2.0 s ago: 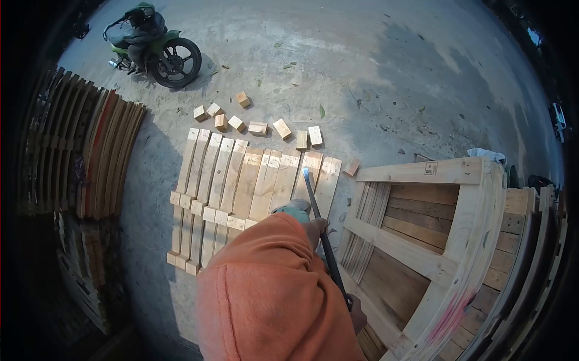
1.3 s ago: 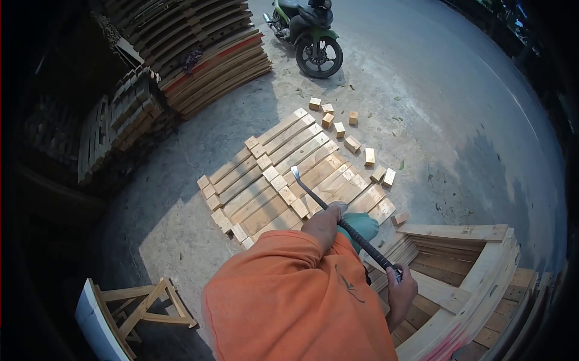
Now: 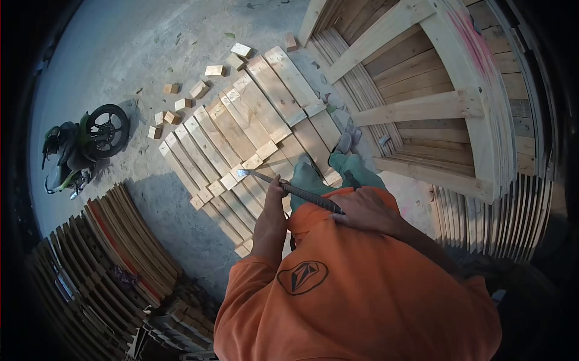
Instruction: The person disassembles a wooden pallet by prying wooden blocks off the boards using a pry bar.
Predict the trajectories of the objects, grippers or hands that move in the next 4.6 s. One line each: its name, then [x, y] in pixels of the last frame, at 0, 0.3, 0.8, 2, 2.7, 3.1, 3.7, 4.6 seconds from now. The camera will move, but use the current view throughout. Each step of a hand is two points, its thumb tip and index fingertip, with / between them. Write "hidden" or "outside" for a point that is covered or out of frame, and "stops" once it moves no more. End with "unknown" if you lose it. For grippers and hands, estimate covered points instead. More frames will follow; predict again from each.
long dark metal pry bar: [294, 190] [304, 187] [348, 166] [357, 166] [359, 165] [357, 176] [364, 176] [369, 176]
left hand: [278, 174]/[279, 179] [288, 172]/[288, 177] [325, 156]/[326, 159] [362, 170]/[360, 174] [359, 165]/[358, 169] [354, 166]/[353, 170] [351, 170]/[352, 172] [363, 162]/[359, 167]
right hand: [337, 219]/[343, 206] [354, 215]/[356, 202] [413, 200]/[413, 198] [400, 227]/[405, 228] [398, 230]/[403, 233] [391, 246]/[388, 243] [400, 230]/[404, 235] [397, 233]/[402, 235]

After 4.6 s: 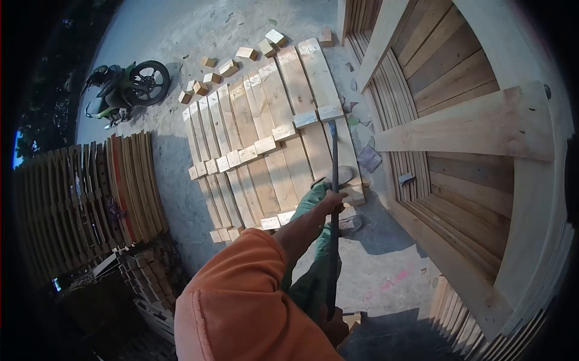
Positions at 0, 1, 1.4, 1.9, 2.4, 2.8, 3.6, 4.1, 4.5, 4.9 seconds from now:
long dark metal pry bar: [335, 212] [343, 213] [342, 220] [341, 205] [368, 202] [361, 205] [361, 204] [362, 199] [361, 197] [357, 198]
left hand: [346, 192]/[340, 197] [350, 200]/[345, 207] [352, 196]/[347, 204] [350, 188]/[346, 194] [369, 189]/[368, 195] [367, 199]/[361, 203] [365, 195]/[362, 199] [369, 197]/[363, 200] [367, 200]/[361, 201] [362, 192]/[356, 194]
right hand: [322, 307]/[331, 313] [339, 309]/[346, 315] [342, 313]/[348, 318] [343, 299]/[351, 309] [396, 292]/[402, 301] [386, 300]/[389, 308] [369, 298]/[375, 308] [369, 301]/[377, 309] [375, 281]/[380, 288] [369, 284]/[374, 290]

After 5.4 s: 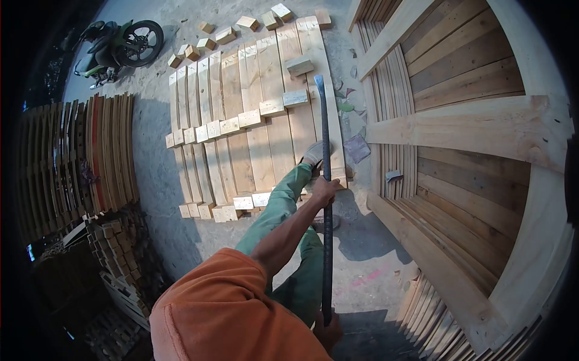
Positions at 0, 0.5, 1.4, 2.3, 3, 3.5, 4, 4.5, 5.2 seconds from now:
long dark metal pry bar: [327, 194] [301, 202] [296, 167] [285, 184] [303, 195] [313, 193] [295, 192] [297, 192] [308, 194]
pale wooden block: [295, 98] [295, 98] [295, 98] [295, 98] [295, 98] [295, 98] [295, 98] [299, 94] [291, 82]
left hand: [338, 180]/[333, 186] [313, 192]/[309, 199] [308, 167]/[302, 173] [302, 171]/[297, 179] [313, 183]/[307, 189] [318, 185]/[312, 188] [306, 179]/[299, 184] [306, 183]/[298, 184] [317, 184]/[311, 185]
right hand: [317, 312]/[328, 314] [292, 322]/[305, 325] [280, 282]/[292, 296] [266, 296]/[278, 308] [302, 302]/[310, 310] [317, 293]/[322, 303] [272, 306]/[285, 317] [283, 291]/[289, 300] [300, 294]/[306, 300]

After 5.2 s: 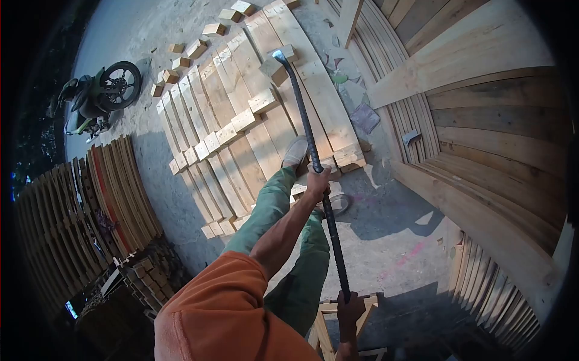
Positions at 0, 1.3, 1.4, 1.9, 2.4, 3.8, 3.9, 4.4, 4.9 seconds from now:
long dark metal pry bar: [321, 180] [276, 199] [268, 202] [298, 209] [283, 215] [282, 217] [275, 221] [273, 216] [265, 207]
tan wooden block: [262, 101] [262, 101] [262, 101] [246, 101] [250, 105] [260, 107] [260, 107] [253, 104] [254, 99]
left hand: [329, 166]/[323, 169] [287, 201]/[283, 203] [283, 196]/[279, 200] [305, 197]/[301, 199] [293, 199]/[292, 205] [291, 212]/[285, 214] [285, 206]/[280, 210] [281, 200]/[277, 204] [280, 181]/[276, 186]
right hand: [339, 294]/[347, 299] [273, 322]/[281, 331] [263, 321]/[272, 330] [321, 308]/[327, 316] [291, 308]/[300, 316] [284, 315]/[290, 321] [269, 316]/[276, 322] [270, 301]/[278, 307] [255, 303]/[264, 314]

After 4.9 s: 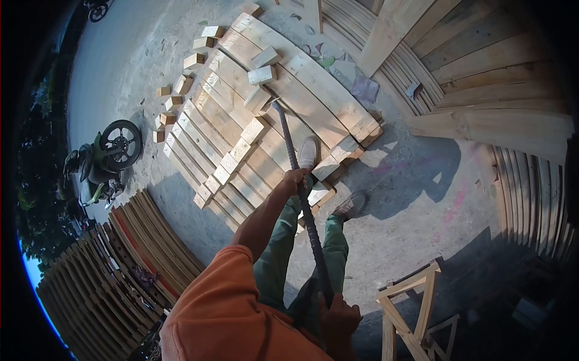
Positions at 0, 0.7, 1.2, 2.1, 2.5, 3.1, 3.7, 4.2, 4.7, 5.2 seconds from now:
long dark metal pry bar: [303, 194] [321, 199] [303, 230] [276, 221] [299, 210] [286, 220] [281, 232] [317, 206] [284, 228] [313, 197]
tan wooden block: [257, 99] [258, 99] [246, 90] stops
tan wooden block: [254, 130] [254, 130] [254, 130] [254, 130] [241, 126] [241, 132] [230, 141] [252, 128] [235, 141] [241, 126]
left hand: [309, 169]/[306, 175] [322, 178]/[320, 182] [311, 210]/[310, 216] [288, 200]/[286, 207] [307, 210]/[305, 214] [292, 214]/[290, 221] [289, 205]/[288, 212] [320, 197]/[317, 201] [296, 205]/[295, 215] [314, 191]/[313, 193]
right hand: [324, 296]/[337, 304] [356, 295]/[366, 293] [329, 335]/[343, 334] [291, 318]/[304, 325] [337, 305]/[346, 312] [301, 315]/[311, 318] [300, 322]/[311, 331] [369, 271]/[376, 274] [302, 321]/[314, 327] [357, 270]/[364, 273]

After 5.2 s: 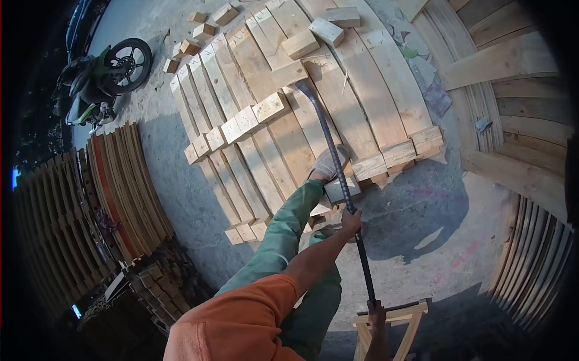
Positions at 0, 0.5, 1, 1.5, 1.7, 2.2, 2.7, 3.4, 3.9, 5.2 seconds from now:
long dark metal pry bar: [348, 199] [340, 247] [320, 244] [308, 225] [307, 214] [311, 234] [225, 109] [285, 269] [258, 264] hidden
tan wooden block: [289, 75] [286, 71] [286, 71] [269, 54] [269, 50] [269, 50] [220, 10] [246, 35] stops
left hand: [359, 193]/[355, 195] [350, 235]/[343, 238] [334, 232]/[328, 235] [327, 212]/[319, 215] [327, 209]/[321, 213] [331, 228]/[323, 229] [248, 94]/[241, 99] [309, 255]/[301, 254] [290, 218]/[285, 229] unknown
right hand: [367, 300]/[372, 305] outside outside outside outside outside [269, 331]/[287, 337] outside outside unknown

